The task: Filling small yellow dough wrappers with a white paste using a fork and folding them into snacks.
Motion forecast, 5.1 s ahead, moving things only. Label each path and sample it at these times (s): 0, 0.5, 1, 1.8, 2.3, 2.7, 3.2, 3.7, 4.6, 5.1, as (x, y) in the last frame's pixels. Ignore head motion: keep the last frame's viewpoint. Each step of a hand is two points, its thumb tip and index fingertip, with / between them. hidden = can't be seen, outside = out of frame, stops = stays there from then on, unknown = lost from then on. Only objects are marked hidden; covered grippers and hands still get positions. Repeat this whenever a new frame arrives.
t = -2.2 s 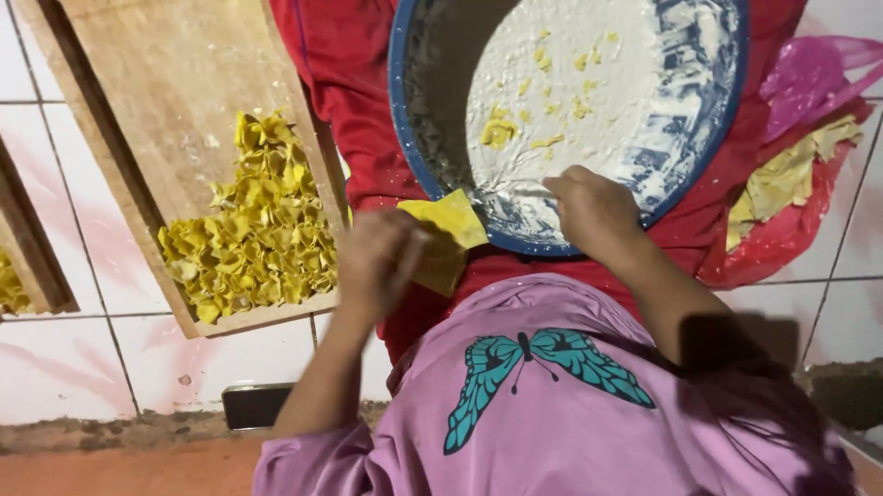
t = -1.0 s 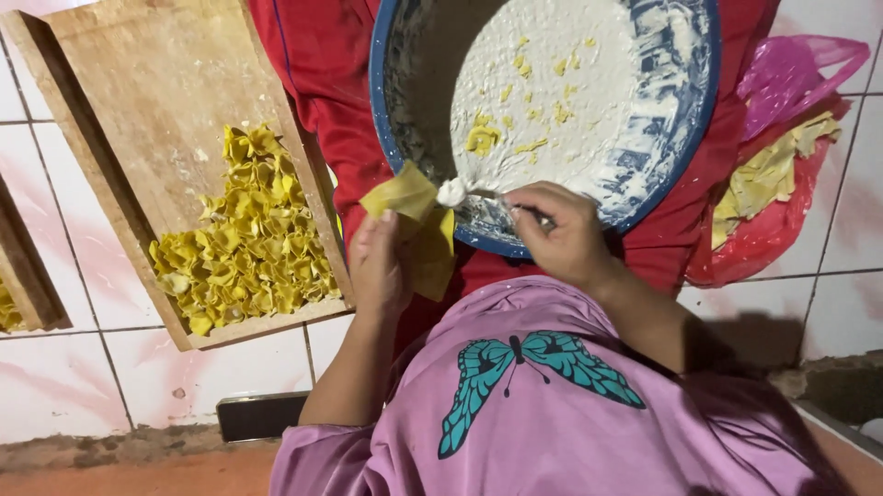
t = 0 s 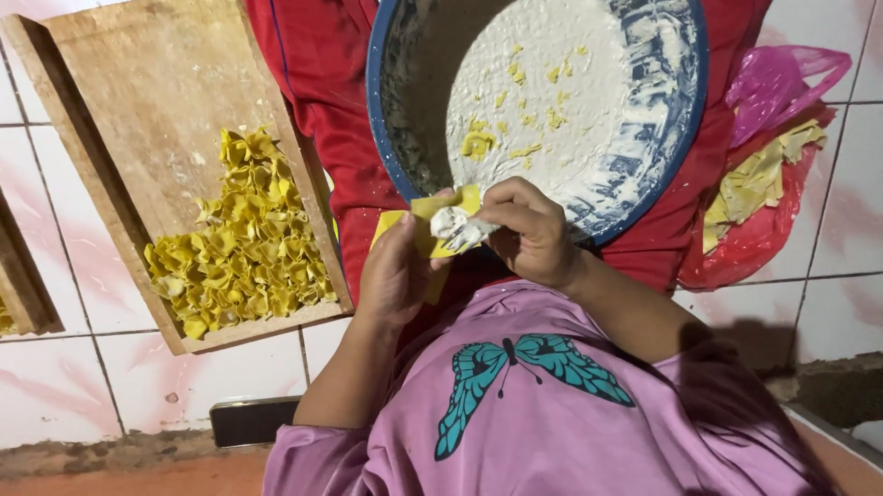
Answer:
metal fork: (476, 230) (467, 240) (473, 238) (495, 197) (456, 224) (519, 189) (530, 192) (518, 189) (492, 167) (490, 178)
yellow dough wrapper: (446, 220) (447, 230) (448, 236) (460, 228) (455, 230) (314, 215) (200, 165) (177, 162) (177, 162) (191, 160)
left hand: (414, 215)/(447, 202) (430, 226)/(454, 247) (451, 236)/(454, 213) (458, 236)/(453, 216) (455, 239)/(458, 230) (337, 213)/(326, 210) (201, 164)/(197, 163) (234, 196)/(213, 178) (378, 237)/(374, 183) (176, 151)/(191, 166)
right hand: (473, 223)/(473, 219) (462, 225)/(458, 221) (464, 226)/(462, 226) (479, 208)/(477, 219) (459, 224)/(456, 217) (506, 207)/(501, 201) (515, 202)/(518, 207) (543, 206)/(529, 195) (513, 189)/(500, 173) (517, 195)/(504, 177)

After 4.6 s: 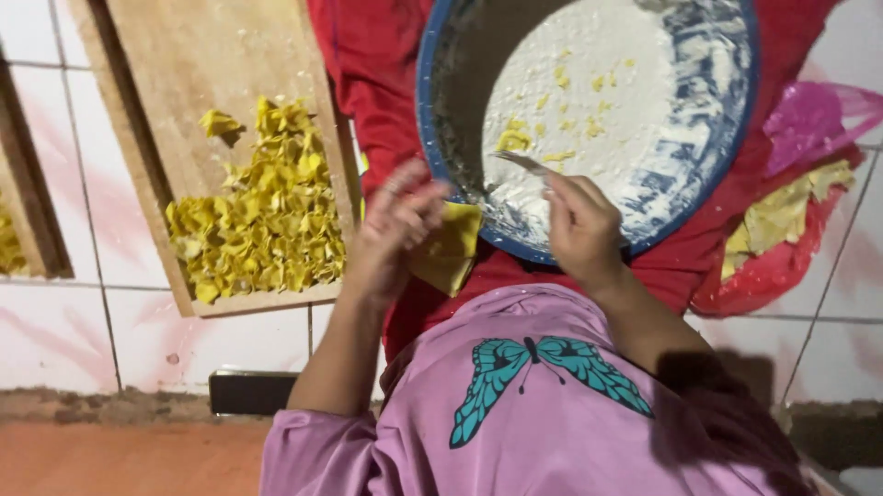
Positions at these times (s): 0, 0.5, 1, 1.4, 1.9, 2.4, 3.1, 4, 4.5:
metal fork: (533, 167) (525, 178) (521, 181) (523, 180) (521, 185) (522, 192) (521, 189) (544, 220) (551, 214)
stack of yellow wrappers: (447, 245) (447, 245) (447, 245) (447, 245) (447, 245) (450, 237) (454, 246) (351, 227) (309, 196)
yellow dough wrapper: (221, 124) (228, 124) (228, 103) (301, 90) stops
partly filled wooden tray: (221, 141) (221, 141) (221, 141) (221, 141) (221, 141) (221, 141) (221, 141) (221, 141) (174, 148)
left hand: (415, 221)/(414, 168) (214, 113)/(226, 130) (234, 109)/(227, 96) (301, 94)/(298, 97) (391, 243)/(390, 223) (460, 258)/(458, 251) (453, 280)/(452, 268) (338, 227)/(333, 211) (298, 195)/(280, 181)
right hand: (551, 191)/(541, 173) (550, 198)/(540, 179) (548, 201)/(537, 181) (548, 200)/(540, 181) (540, 203)/(536, 190) (546, 210)/(540, 198) (548, 205)/(541, 194) (550, 227)/(549, 215) (561, 220)/(558, 207)

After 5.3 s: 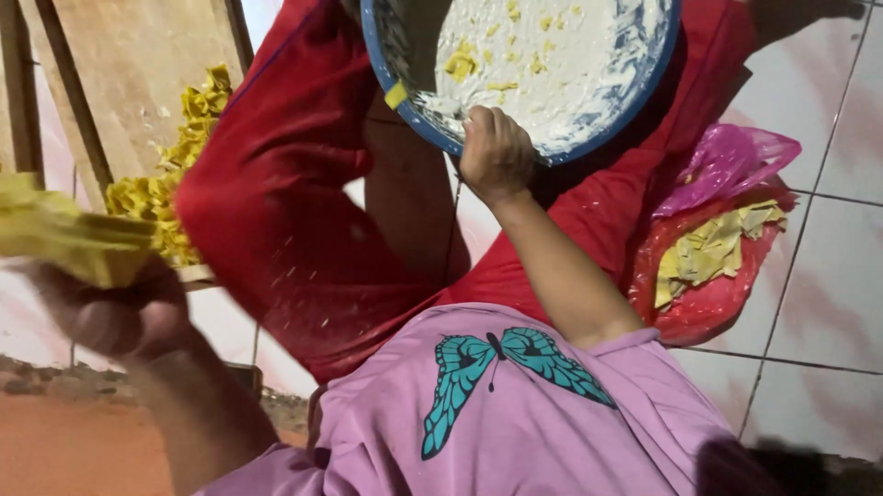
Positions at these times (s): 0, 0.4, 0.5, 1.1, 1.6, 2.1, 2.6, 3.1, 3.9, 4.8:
metal fork: (459, 121) (448, 116) (445, 112) (456, 110) (456, 127) (454, 124) (455, 141) (432, 214) (344, 190) (338, 193)
blue basin of white paste: (521, 30) (514, 23) (511, 16) outside (508, 19) (504, 1) (498, 14) (473, 90) (464, 89) (464, 89)
stack of yellow wrappers: (76, 234) (26, 294) (14, 234) (204, 52) (246, 70) (225, 87) (237, 192) (254, 173) (170, 146) (76, 94)
left hand: (81, 264)/(32, 220) (41, 235)/(3, 247) (79, 209)/(41, 219) (273, 106)/(252, 77) (302, 111)/(285, 104) (303, 122)/(299, 118) (314, 201)/(299, 193) (334, 246)/(322, 220) (288, 215)/(294, 216) (303, 223)/(301, 221)
right hand: (470, 125)/(472, 114) (457, 118)/(463, 116) (455, 117)/(462, 115) (454, 114)/(465, 113) (459, 131)/(473, 134) (459, 134)/(468, 136) (465, 149)/(469, 159) (437, 218)/(449, 230) (325, 220)/(342, 192) (315, 224)/(330, 205)

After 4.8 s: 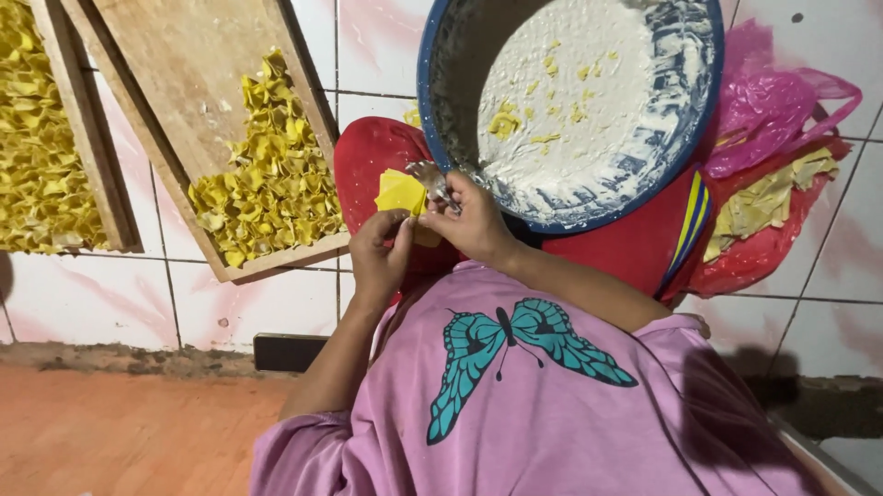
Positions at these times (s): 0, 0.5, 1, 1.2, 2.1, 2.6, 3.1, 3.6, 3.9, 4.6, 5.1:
metal fork: (439, 189) (458, 167) (502, 163) (514, 172) (475, 174) (463, 179) (504, 179) (493, 197) (481, 198) (490, 202) (520, 159)
yellow dough wrapper: (402, 194) (305, 193) (370, 182) (371, 186) (448, 163) (433, 157) (411, 150) (458, 171) (463, 186) (461, 199) (474, 194)
left hand: (412, 219)/(410, 218) (270, 203)/(282, 183) (342, 191)/(346, 191) (339, 191)/(349, 185) (415, 158)/(436, 151) (392, 153)/(413, 147) (374, 145)/(399, 141) (425, 167)/(460, 150) (447, 173)/(478, 169) (460, 202)/(466, 180) (460, 201)/(461, 181)
right hand: (420, 219)/(433, 200) (472, 191)/(463, 177) (521, 172)/(511, 172) (527, 186)/(520, 185) (497, 186)/(489, 174) (486, 192)/(477, 186) (520, 196)/(517, 186) (495, 199)/(480, 177) (475, 188)/(469, 175) (479, 199)/(468, 192) (498, 186)/(496, 185)

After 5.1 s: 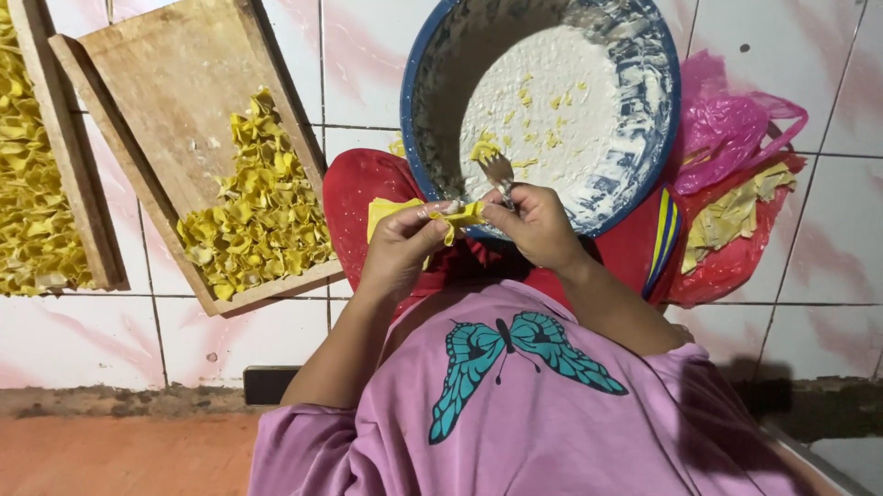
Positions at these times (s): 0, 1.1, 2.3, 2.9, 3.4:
metal fork: (501, 182) (471, 189) (494, 186) (494, 199) (474, 200)
yellow dough wrapper: (459, 216) (267, 220) hidden hidden hidden
yellow dough wrapper: hidden hidden (402, 216) (400, 220) (406, 191)
left hand: (446, 223)/(446, 204) (280, 210)/(278, 207) (414, 246)/(415, 239) (394, 233)/(399, 233) (389, 192)/(399, 189)
right hand: (482, 208)/(480, 207) (465, 213)/(462, 210) (519, 197)/(509, 190) (511, 208)/(500, 206) (487, 209)/(480, 195)

